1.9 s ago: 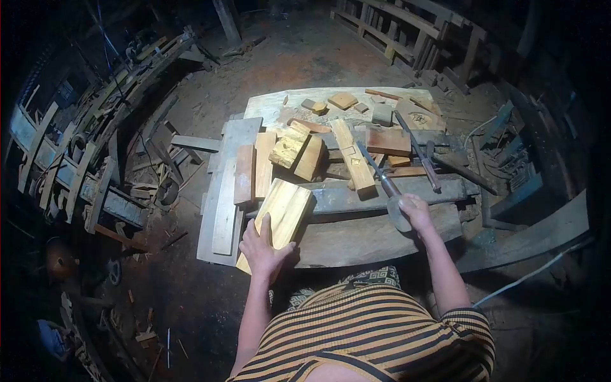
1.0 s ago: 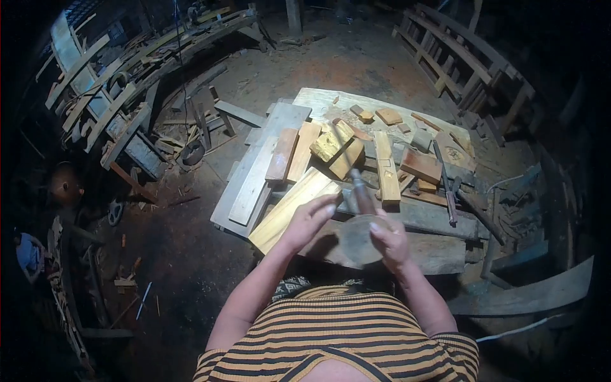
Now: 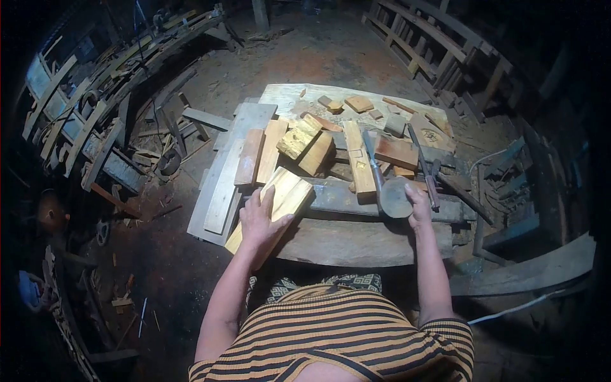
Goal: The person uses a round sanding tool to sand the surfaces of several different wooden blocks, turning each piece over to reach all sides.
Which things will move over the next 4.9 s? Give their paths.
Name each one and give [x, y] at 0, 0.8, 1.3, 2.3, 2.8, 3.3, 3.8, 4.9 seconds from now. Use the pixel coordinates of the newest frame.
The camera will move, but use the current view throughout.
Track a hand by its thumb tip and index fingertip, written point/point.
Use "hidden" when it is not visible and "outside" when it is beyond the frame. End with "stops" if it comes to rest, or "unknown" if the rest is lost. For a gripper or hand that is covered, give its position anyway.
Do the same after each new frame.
round grey sanding disc: [396, 198] [412, 213] [410, 211] [260, 211] [307, 153] [281, 177] [258, 220] [288, 168]
long notched wooden block: [358, 159] [359, 152] [347, 151] [282, 185] [280, 185] [280, 186] [286, 182] [279, 184]
left hand: [290, 217]/[271, 188] [376, 182]/[345, 162] [345, 170]/[342, 163] [234, 201]/[263, 193] [244, 205]/[260, 195] stops
right hand: [406, 186]/[400, 178] [424, 201]/[407, 198] [424, 200]/[411, 195] [270, 227]/[252, 215] [304, 159]/[301, 151] [277, 187]/[270, 181] [256, 243]/[243, 231] [282, 176]/[278, 167]

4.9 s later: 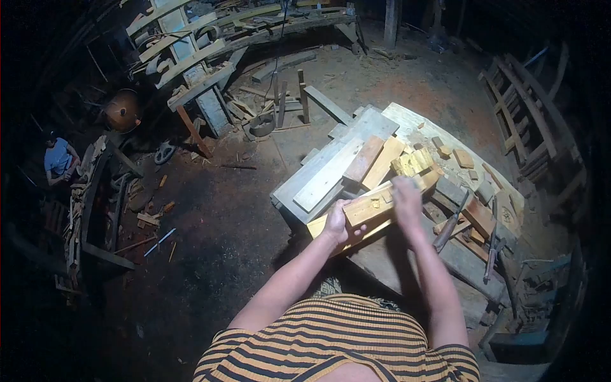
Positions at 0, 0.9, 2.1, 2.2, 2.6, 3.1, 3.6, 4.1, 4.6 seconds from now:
round grey sanding disc: [403, 186] [399, 182] [414, 182] [419, 178] [382, 187] [361, 216] [362, 216] [372, 197] [396, 187]
right hand: [395, 190]/[394, 181] [394, 187]/[392, 178] [409, 188]/[410, 178] [412, 182]/[414, 173] [374, 199]/[370, 186] [360, 235]/[353, 220] [364, 226]/[360, 212] [365, 209]/[363, 197] [391, 194]/[389, 183]

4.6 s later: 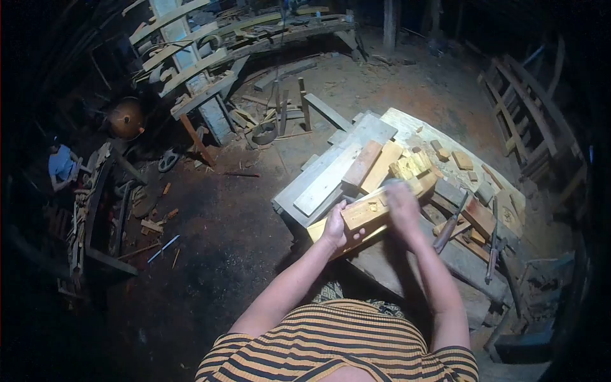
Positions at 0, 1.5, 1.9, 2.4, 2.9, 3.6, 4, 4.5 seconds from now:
round grey sanding disc: [393, 189] [413, 180] [371, 220] [362, 219] [361, 212] [390, 187] [361, 218] [405, 200]
right hand: [389, 197]/[386, 186] [405, 185]/[405, 178] [367, 239]/[364, 226] [355, 237]/[353, 223] [354, 228]/[353, 215] [380, 198]/[378, 187] [356, 234]/[354, 220] [395, 211]/[394, 201]

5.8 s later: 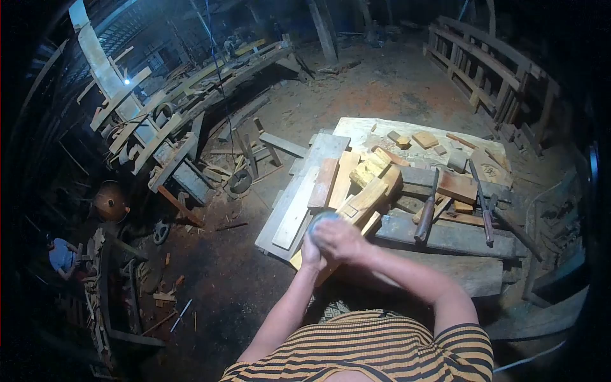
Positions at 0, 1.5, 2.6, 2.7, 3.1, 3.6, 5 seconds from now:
round grey sanding disc: [324, 227] [378, 187] [372, 178] [366, 181] [362, 199] [358, 218] [376, 186]
right hand: [322, 245]/[315, 235] [373, 200]/[371, 189] [365, 187]/[363, 180] [362, 189]/[361, 185] [360, 212]/[354, 204] [359, 235]/[348, 219] [374, 197]/[371, 186]

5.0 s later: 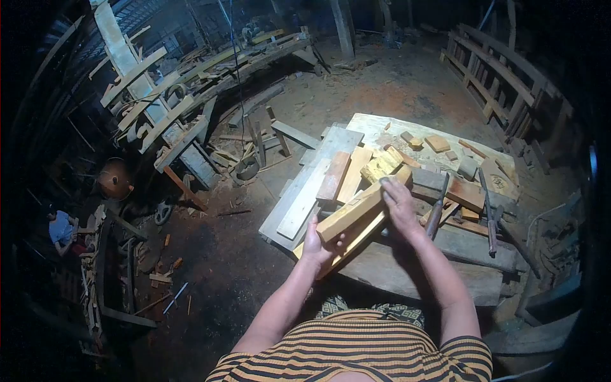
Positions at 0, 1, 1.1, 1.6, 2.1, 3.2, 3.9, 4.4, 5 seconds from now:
round grey sanding disc: [388, 183] [341, 228] [335, 240] [350, 217] [382, 182] [361, 196] [380, 176] [376, 179] [376, 179]
long notched wooden block: [363, 203] [366, 205] [365, 206] [365, 206] [367, 207] [364, 211] [360, 213] stops
left hand: [315, 214]/[337, 216] [345, 249]/[337, 233] [345, 251]/[339, 236] [346, 247]/[339, 233] [346, 246]/[339, 232] [345, 245]/[336, 231] stops
right hand: [384, 194]/[383, 183] [339, 243]/[328, 228] [340, 258]/[323, 243] [348, 234]/[338, 219] [373, 193]/[374, 181] [360, 212]/[352, 199] [379, 187]/[376, 177] [377, 195]/[371, 182] [377, 194]/[369, 181]

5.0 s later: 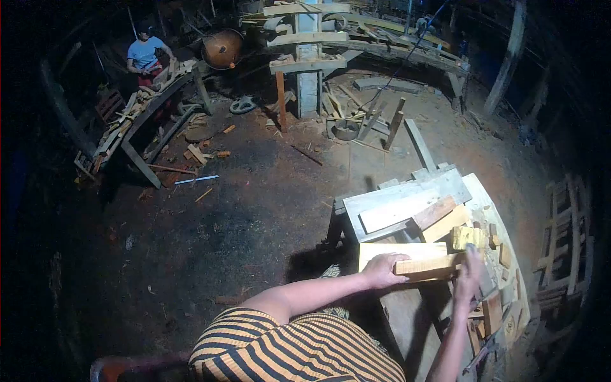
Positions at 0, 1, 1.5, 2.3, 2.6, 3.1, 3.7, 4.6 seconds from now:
round grey sanding disc: [471, 251] [480, 258] [421, 263] [416, 254] [455, 245] [460, 250] [440, 245] [463, 246]
long notched wooden block: [438, 265] [443, 263] [436, 252] [432, 255] [431, 256] [433, 256] [435, 255] [429, 256]
left hand: [405, 279]/[408, 259] [410, 281]/[410, 261] [405, 266]/[408, 246] [403, 282]/[405, 250] [403, 280]/[405, 252] [404, 281]/[406, 253] [404, 281]/[407, 252] [402, 263]/[401, 254]
right hand: [462, 262]/[465, 248] [476, 261]/[478, 252] [416, 283]/[420, 260] [408, 274]/[411, 252] [451, 253]/[451, 241] [455, 257]/[456, 249] [434, 257]/[434, 243] [454, 257]/[461, 244]

